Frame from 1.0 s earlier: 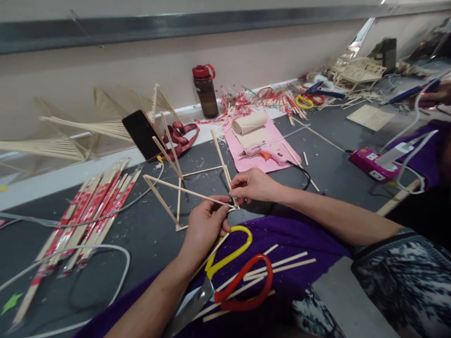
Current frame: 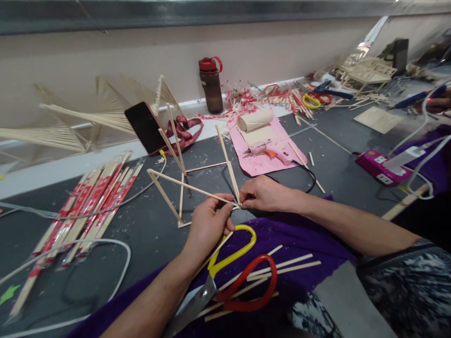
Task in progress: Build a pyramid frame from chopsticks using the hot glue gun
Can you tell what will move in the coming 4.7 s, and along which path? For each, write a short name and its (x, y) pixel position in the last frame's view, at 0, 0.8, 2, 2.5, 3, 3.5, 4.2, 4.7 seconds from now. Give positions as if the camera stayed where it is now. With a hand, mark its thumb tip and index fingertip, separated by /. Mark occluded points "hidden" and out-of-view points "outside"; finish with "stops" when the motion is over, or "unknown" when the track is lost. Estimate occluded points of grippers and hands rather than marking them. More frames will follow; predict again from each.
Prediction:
right hand: (244, 205)/(243, 206) (242, 206)/(242, 207) (234, 198)/(237, 202) (235, 197)/(240, 203) (236, 198)/(240, 204) (244, 206)/(241, 205) (241, 206)/(241, 206) (240, 205)/(240, 206)

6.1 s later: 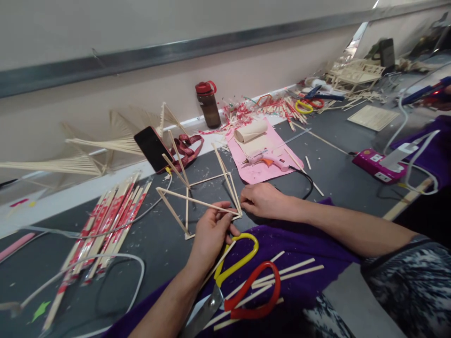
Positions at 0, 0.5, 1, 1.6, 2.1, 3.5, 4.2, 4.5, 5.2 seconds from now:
chopstick pyramid frame: (204, 200) (202, 201) (203, 198) (201, 203) (201, 203) (185, 212) (188, 210) stops
left hand: (235, 212)/(230, 206) (234, 213)/(231, 208) (224, 215)/(220, 208) (222, 233)/(225, 231) (122, 209)/(125, 201) (149, 197)/(161, 190) (154, 197)/(162, 190) (151, 196)/(161, 189) (156, 197)/(163, 189)
right hand: (244, 204)/(244, 204) (246, 222)/(247, 224) (250, 199)/(248, 202) (247, 188)/(261, 197) (247, 190)/(248, 195) (162, 170)/(165, 169) (162, 170)/(166, 173) (164, 169)/(168, 173) (163, 172)/(166, 177)

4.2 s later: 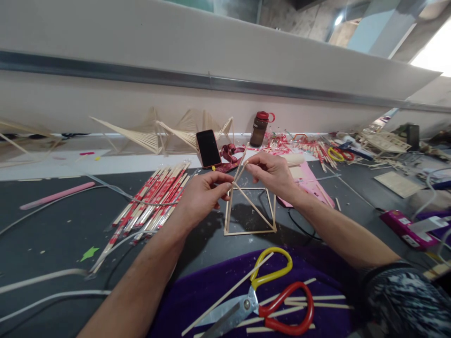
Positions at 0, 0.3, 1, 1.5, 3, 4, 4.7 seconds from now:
left hand: (235, 185)/(235, 182) (235, 183)/(234, 180) (240, 185)/(237, 181) (239, 186)/(238, 179) (240, 187)/(235, 179) (241, 189)/(235, 182) (241, 192)/(234, 185)
right hand: (248, 167)/(247, 170) (249, 167)/(248, 171) (249, 168)/(246, 173) (246, 171)/(244, 175) (241, 178)/(237, 180) (241, 180)/(237, 181) (238, 184)/(236, 186)

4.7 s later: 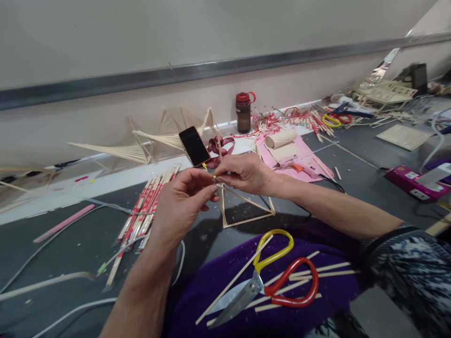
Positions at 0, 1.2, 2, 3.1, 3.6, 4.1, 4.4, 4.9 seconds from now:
left hand: (221, 187)/(213, 181) (221, 188)/(215, 179) (220, 193)/(216, 182) (218, 196)/(216, 185) (218, 196)/(216, 184) (217, 197)/(216, 186) (219, 195)/(218, 186) (222, 195)/(217, 188)
right hand: (218, 178)/(217, 181) (219, 181)/(215, 182) (220, 183)/(216, 186) (220, 186)/(217, 188) stops

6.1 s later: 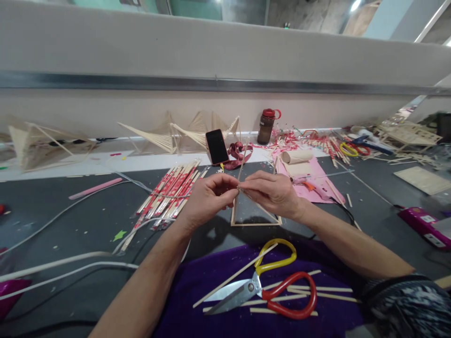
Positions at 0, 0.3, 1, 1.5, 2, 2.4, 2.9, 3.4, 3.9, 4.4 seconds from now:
chopstick pyramid frame: (254, 207) (254, 205) (256, 205) (257, 206) (259, 206) (260, 209) (261, 208) (263, 210) (263, 208) (264, 199)
right hand: (248, 193)/(239, 190) (247, 193)/(239, 191) (248, 192)/(240, 191) (247, 192)/(240, 190) (246, 193)/(240, 191) (246, 194)/(239, 192) (246, 192)/(239, 191) (247, 190)/(242, 193) (246, 191)/(240, 192) (296, 172)/(287, 176)

